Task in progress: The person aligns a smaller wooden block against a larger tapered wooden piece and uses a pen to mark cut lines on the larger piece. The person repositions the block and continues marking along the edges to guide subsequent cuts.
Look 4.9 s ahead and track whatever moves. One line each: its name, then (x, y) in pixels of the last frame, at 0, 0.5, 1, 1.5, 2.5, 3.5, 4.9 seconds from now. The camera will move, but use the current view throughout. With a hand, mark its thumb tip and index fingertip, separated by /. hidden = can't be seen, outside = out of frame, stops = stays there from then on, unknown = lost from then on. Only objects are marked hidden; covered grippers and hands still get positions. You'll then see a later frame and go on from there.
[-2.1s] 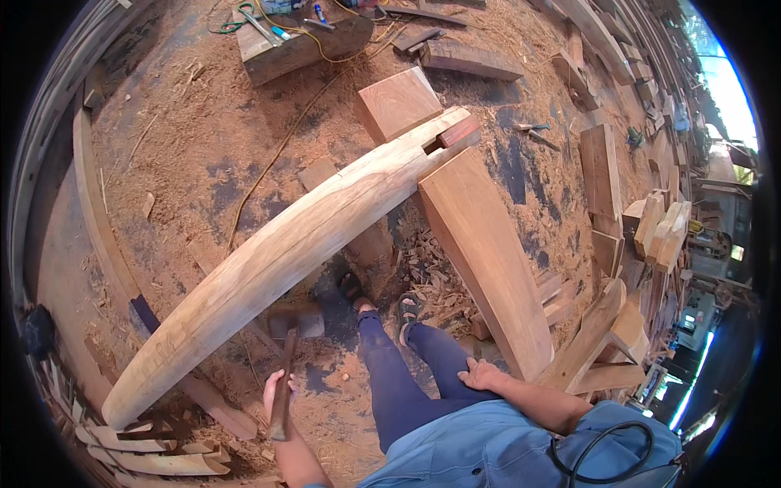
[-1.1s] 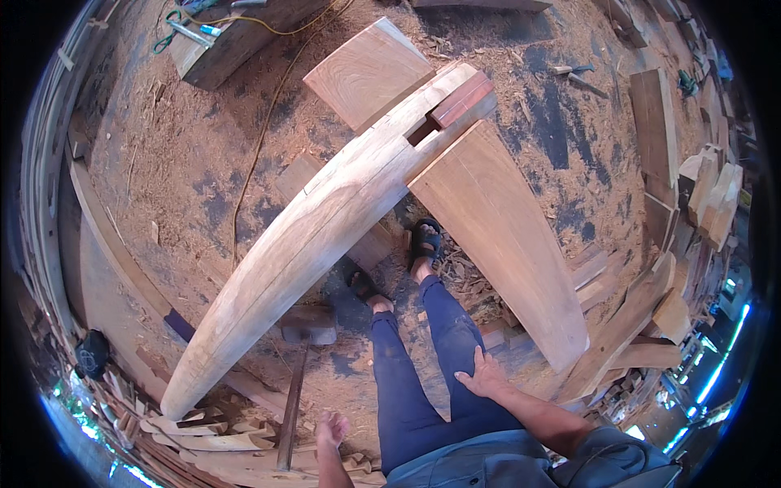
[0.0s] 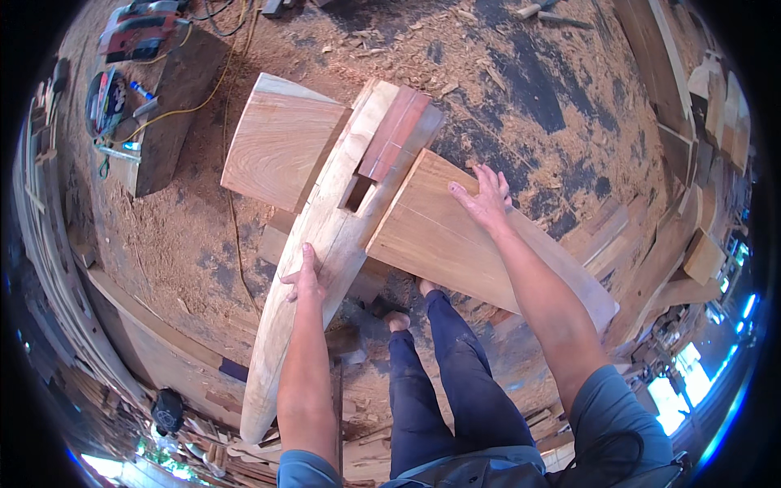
long-handled wooden mallet: (338, 364) (338, 364) (338, 364) (338, 364) (338, 364) (338, 364) (342, 410)
left hand: (306, 242)/(284, 284) (305, 248)/(291, 276) (320, 241)/(291, 282) (322, 235)/(291, 278) (282, 339)/(269, 340) (283, 348)/(276, 345) (343, 455)/(346, 447)
right hand: (448, 191)/(477, 169) (449, 196)/(475, 171) (465, 188)/(487, 165) (471, 178)/(490, 161) (231, 154)/(235, 117) (238, 145)/(239, 123) (457, 397)/(459, 371)

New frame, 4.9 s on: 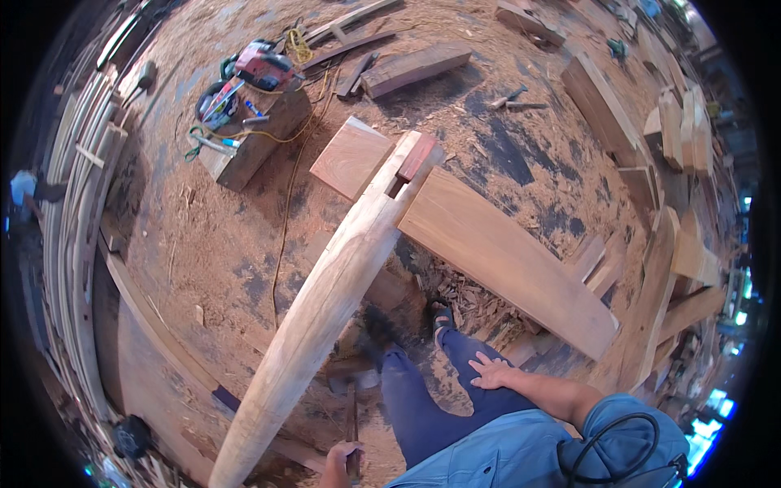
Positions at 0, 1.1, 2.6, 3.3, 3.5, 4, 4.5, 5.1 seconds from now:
long-handled wooden mallet: (353, 403) (436, 403) (547, 429) (544, 397) (524, 400) (442, 397) (372, 391) (372, 385)
left hand: (347, 451)/(350, 448) (439, 458)/(437, 459) (573, 438)/(568, 434) (561, 441)/(555, 441) (535, 445)/(532, 447) (448, 424)/(448, 422) (341, 412)/(354, 405) (343, 448)/(354, 441)
right hand: (472, 383)/(472, 361) (421, 411)/(400, 423) (538, 430)/(536, 430) (539, 404)/(538, 410) (524, 409)/(513, 417) (511, 455)/(505, 455) (533, 427)/(530, 423) (539, 382)/(528, 385)

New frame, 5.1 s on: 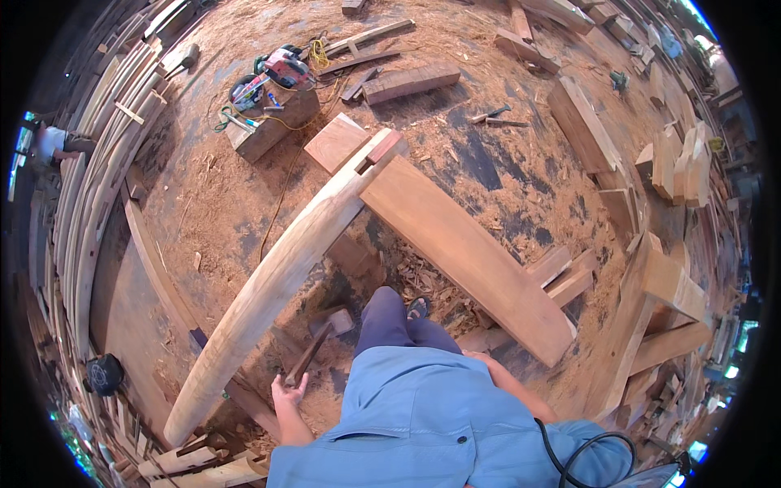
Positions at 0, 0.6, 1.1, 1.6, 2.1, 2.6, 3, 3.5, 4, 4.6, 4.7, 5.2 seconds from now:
left hand: (278, 373)/(290, 372) (334, 271)/(327, 274) (389, 272)/(382, 281) (400, 239)/(401, 253) (415, 109)/(403, 124) outside/(454, 20) outside outside (529, 8)/(523, 16) (561, 39)/(562, 43) (569, 46)/(568, 49) (590, 62)/(585, 69)
right hand: (462, 350)/(454, 355) (479, 262)/(503, 253) (486, 195)/(493, 179) (489, 172)/(490, 173) (503, 161)/(503, 173) (480, 127)/(485, 141) (509, 129)/(509, 141) (516, 102)/(518, 113) (512, 98)/(513, 106) (501, 93)/(495, 98) (505, 70)/(494, 86) (557, 49)/(556, 65)

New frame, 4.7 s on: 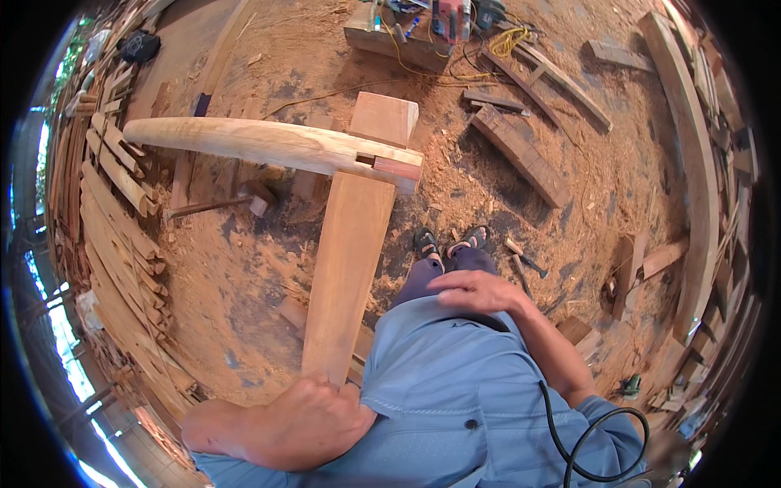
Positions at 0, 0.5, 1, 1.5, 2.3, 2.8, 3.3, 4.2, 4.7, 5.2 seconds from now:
dark marking pen: hidden hidden (313, 364) hidden hidden (451, 156) (423, 148) (427, 147) (366, 128) (357, 128)
left hand: (348, 423)/(335, 419) (338, 441)/(322, 430) (241, 388)/(253, 372) (429, 289)/(419, 295) (385, 221)/(372, 220) (339, 174)/(324, 176) (341, 171)/(328, 173) stops
right hand: (446, 302)/(435, 287) (386, 401)/(379, 392) (382, 346)/(364, 311) (515, 259)/(519, 256) (488, 181)/(483, 191) (453, 146)/(451, 151) (427, 150)/(424, 148) (429, 144)/(424, 145) (361, 132)/(360, 128) (353, 133)/(353, 131)

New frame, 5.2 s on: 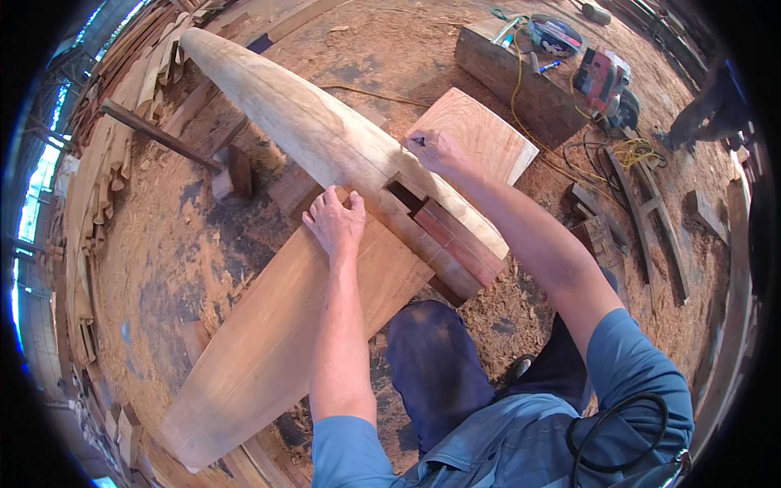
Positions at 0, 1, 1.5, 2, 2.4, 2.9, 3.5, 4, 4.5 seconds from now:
dark marking pen: (419, 140) (450, 175) (499, 228) (498, 225) (501, 227) (493, 226) (488, 221) (492, 222) (498, 223)
left hand: (353, 195)/(331, 189) (346, 194)/(323, 188) (335, 192)/(314, 188) (325, 191)/(306, 187) (322, 191)/(303, 186) (321, 190)/(303, 187) (320, 190)/(302, 186) (318, 188)/(301, 186) (334, 195)/(315, 190)
right hand: (409, 143)/(408, 143) (452, 177)/(453, 184) (510, 223)/(504, 224) (500, 221)/(491, 223) (503, 222)/(492, 225) (497, 218)/(486, 227) (493, 214)/(483, 221) (498, 215)/(488, 220) (493, 223)/(493, 216)

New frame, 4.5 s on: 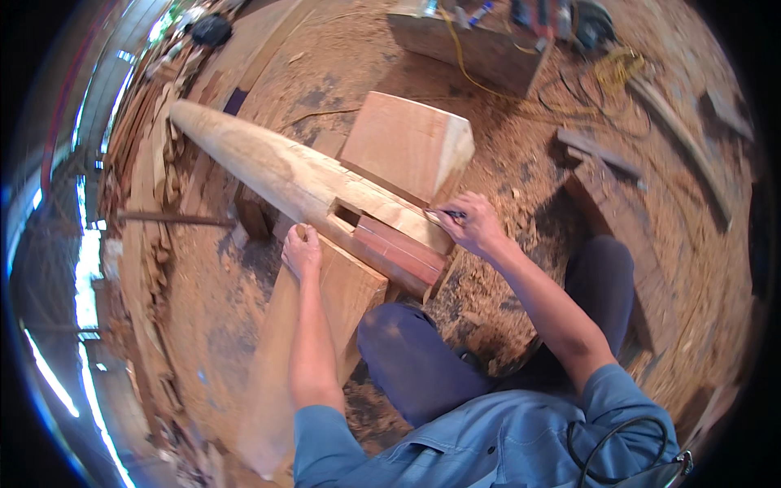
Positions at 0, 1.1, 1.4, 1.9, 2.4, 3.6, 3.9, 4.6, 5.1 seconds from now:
dark marking pen: (447, 212) (399, 160) (355, 158) (470, 197) (446, 213) (437, 228) (437, 227) (432, 230) hidden
left hand: (309, 227)/(296, 226) (320, 223)/(306, 223) (317, 223)/(304, 224) (311, 224)/(296, 223) (296, 225)/(286, 225) (390, 206)/(380, 201) (390, 208)/(378, 197) (400, 210)/(388, 194) (408, 216)/(395, 199)
right hand: (440, 214)/(439, 207) (388, 174)/(396, 168) (348, 161)/(356, 163) (473, 194)/(468, 198) (459, 207)/(456, 209) (448, 223)/(444, 228) (449, 224)/(444, 228) (439, 227)/(434, 229) (419, 213)/(409, 211)

